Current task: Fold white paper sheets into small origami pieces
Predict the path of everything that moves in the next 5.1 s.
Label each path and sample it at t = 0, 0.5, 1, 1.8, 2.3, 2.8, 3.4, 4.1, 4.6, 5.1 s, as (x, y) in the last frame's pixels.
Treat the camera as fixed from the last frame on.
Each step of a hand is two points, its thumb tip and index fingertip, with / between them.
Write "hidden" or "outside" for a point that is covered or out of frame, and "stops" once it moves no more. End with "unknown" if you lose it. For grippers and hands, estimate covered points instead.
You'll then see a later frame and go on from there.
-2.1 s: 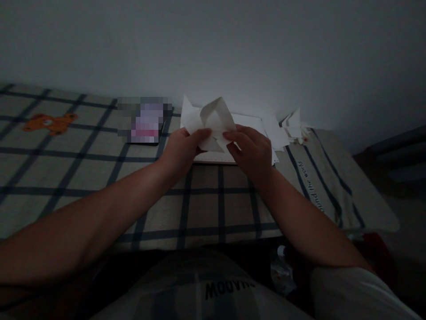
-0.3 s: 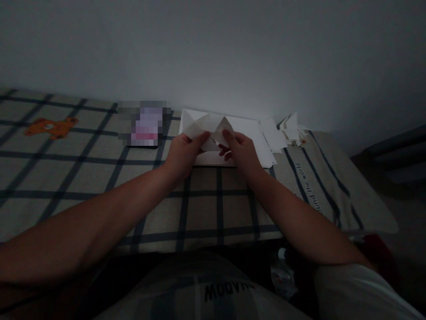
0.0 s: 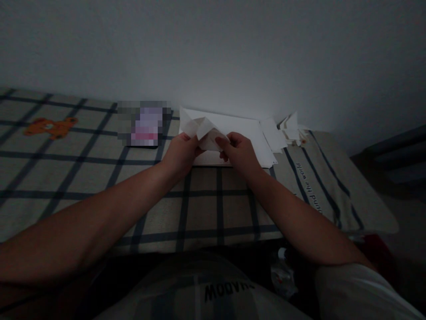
folded white origami paper: (207, 132) (203, 131) (204, 129) (207, 132) (211, 133) (210, 135) (216, 147) (212, 150) stops
left hand: (209, 131)/(208, 133) (211, 136)/(206, 132) (211, 137)/(207, 134) (215, 138)/(209, 135) (213, 142)/(208, 140) (211, 147)/(206, 138) (217, 141)/(215, 144) (214, 143)/(209, 149) (218, 142)/(213, 152) (219, 150)/(214, 151)
right hand: (215, 135)/(223, 148) (210, 139)/(220, 151) (214, 133)/(216, 144) (220, 135)/(220, 149) (221, 143)/(225, 153) (228, 128)/(222, 137) (237, 123)/(222, 128) (220, 135)/(214, 134) (217, 140)/(213, 144) (215, 140)/(219, 144)

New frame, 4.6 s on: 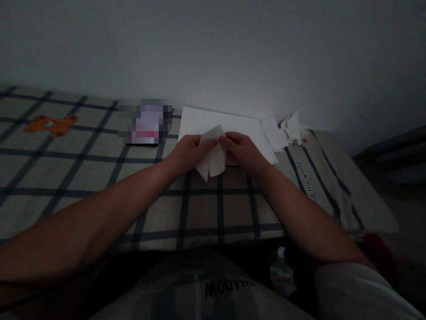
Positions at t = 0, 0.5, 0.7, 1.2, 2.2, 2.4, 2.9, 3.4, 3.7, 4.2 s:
folded white origami paper: (212, 153) (213, 153) (213, 153) (213, 151) (210, 134) (209, 132) (207, 129) (205, 129) (204, 128) (213, 137)
left hand: (219, 141)/(213, 151) (220, 149)/(215, 150) (218, 150)/(215, 150) (218, 148)/(213, 150) (216, 140)/(210, 145) (215, 138)/(211, 140) (212, 133)/(210, 136) (210, 131)/(208, 131) (206, 128)/(206, 128) (218, 143)/(211, 148)
right hand: (218, 138)/(214, 143) (216, 139)/(219, 143) (219, 137)/(223, 143) (224, 131)/(223, 135) (214, 142)/(225, 152) (213, 142)/(221, 153) (209, 149)/(216, 151) (210, 149)/(220, 160) (210, 156)/(220, 158) (215, 145)/(220, 151)

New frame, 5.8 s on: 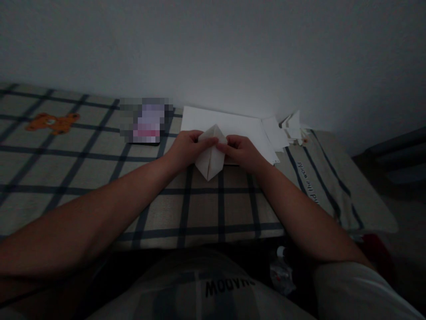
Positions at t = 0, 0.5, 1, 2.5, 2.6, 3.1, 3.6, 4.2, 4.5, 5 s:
folded white origami paper: (211, 153) (215, 147) (216, 142) (222, 146) stops
left hand: (217, 141)/(210, 147) (219, 145)/(212, 147) (217, 147)/(216, 138) (218, 165)/(217, 144) (217, 165)/(217, 143) (217, 167)/(216, 148) (216, 166)/(215, 152) (215, 165)/(215, 144) stops
right hand: (215, 145)/(223, 151) (217, 143)/(225, 147) (227, 130)/(228, 145) (231, 154)/(223, 143) (232, 155)/(222, 145) (236, 153)/(223, 146) (234, 145)/(225, 143) (226, 153)/(224, 153) (224, 151)/(222, 155) (227, 142)/(226, 147)

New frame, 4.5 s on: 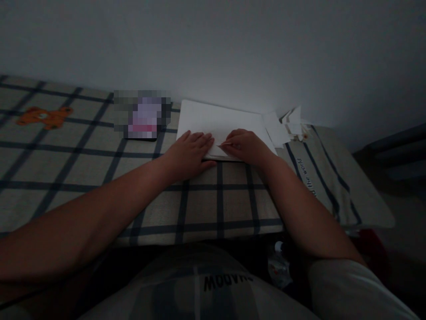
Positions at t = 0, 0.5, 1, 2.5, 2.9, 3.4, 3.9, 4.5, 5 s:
right hand: (223, 147)/(221, 151) (226, 138)/(225, 143) (226, 139)/(231, 144) (223, 147)/(218, 148) (223, 148)/(220, 150) (229, 151)/(229, 155) (230, 150)/(230, 155) (226, 148)/(219, 147) (227, 145)/(216, 137)

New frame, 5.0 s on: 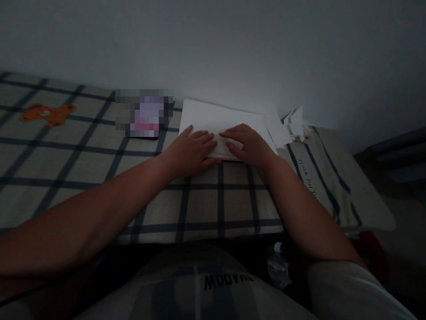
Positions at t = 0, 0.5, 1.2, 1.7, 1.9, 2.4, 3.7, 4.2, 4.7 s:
left hand: (219, 160)/(217, 143) (209, 145)/(211, 146) (215, 153)/(215, 146) (214, 156)/(218, 145) (214, 156)/(216, 144) (216, 162)/(220, 151) (220, 166)/(224, 145) stops
right hand: (228, 145)/(217, 137) (232, 146)/(220, 142) (226, 151)/(219, 151) (229, 150)/(222, 144) (231, 147)/(223, 143) (228, 144)/(224, 148) (230, 145)/(225, 144) (225, 148)/(222, 147) (226, 147)/(218, 145)

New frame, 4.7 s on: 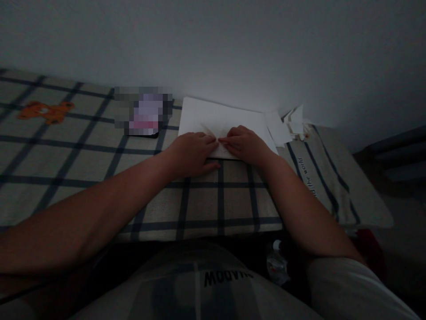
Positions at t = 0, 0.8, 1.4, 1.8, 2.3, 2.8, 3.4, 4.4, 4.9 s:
folded white origami paper: (218, 137) (219, 138) (220, 139) (220, 139) (219, 137) (220, 139) (222, 141) (221, 125) (224, 119)
left hand: (219, 164)/(217, 146) (219, 164)/(215, 145) (219, 163)/(215, 145) (218, 163)/(216, 145) (219, 163)/(217, 143) (219, 163)/(215, 145) (217, 158)/(212, 154) (205, 123)/(200, 131) (213, 117)/(209, 126)
right hand: (226, 146)/(218, 143) (226, 148)/(223, 150) (229, 155)/(228, 158) (228, 151)/(222, 152) (223, 146)/(217, 143) (227, 153)/(226, 156) (233, 136)/(230, 122) (236, 126)/(235, 120) (233, 121)/(235, 130)

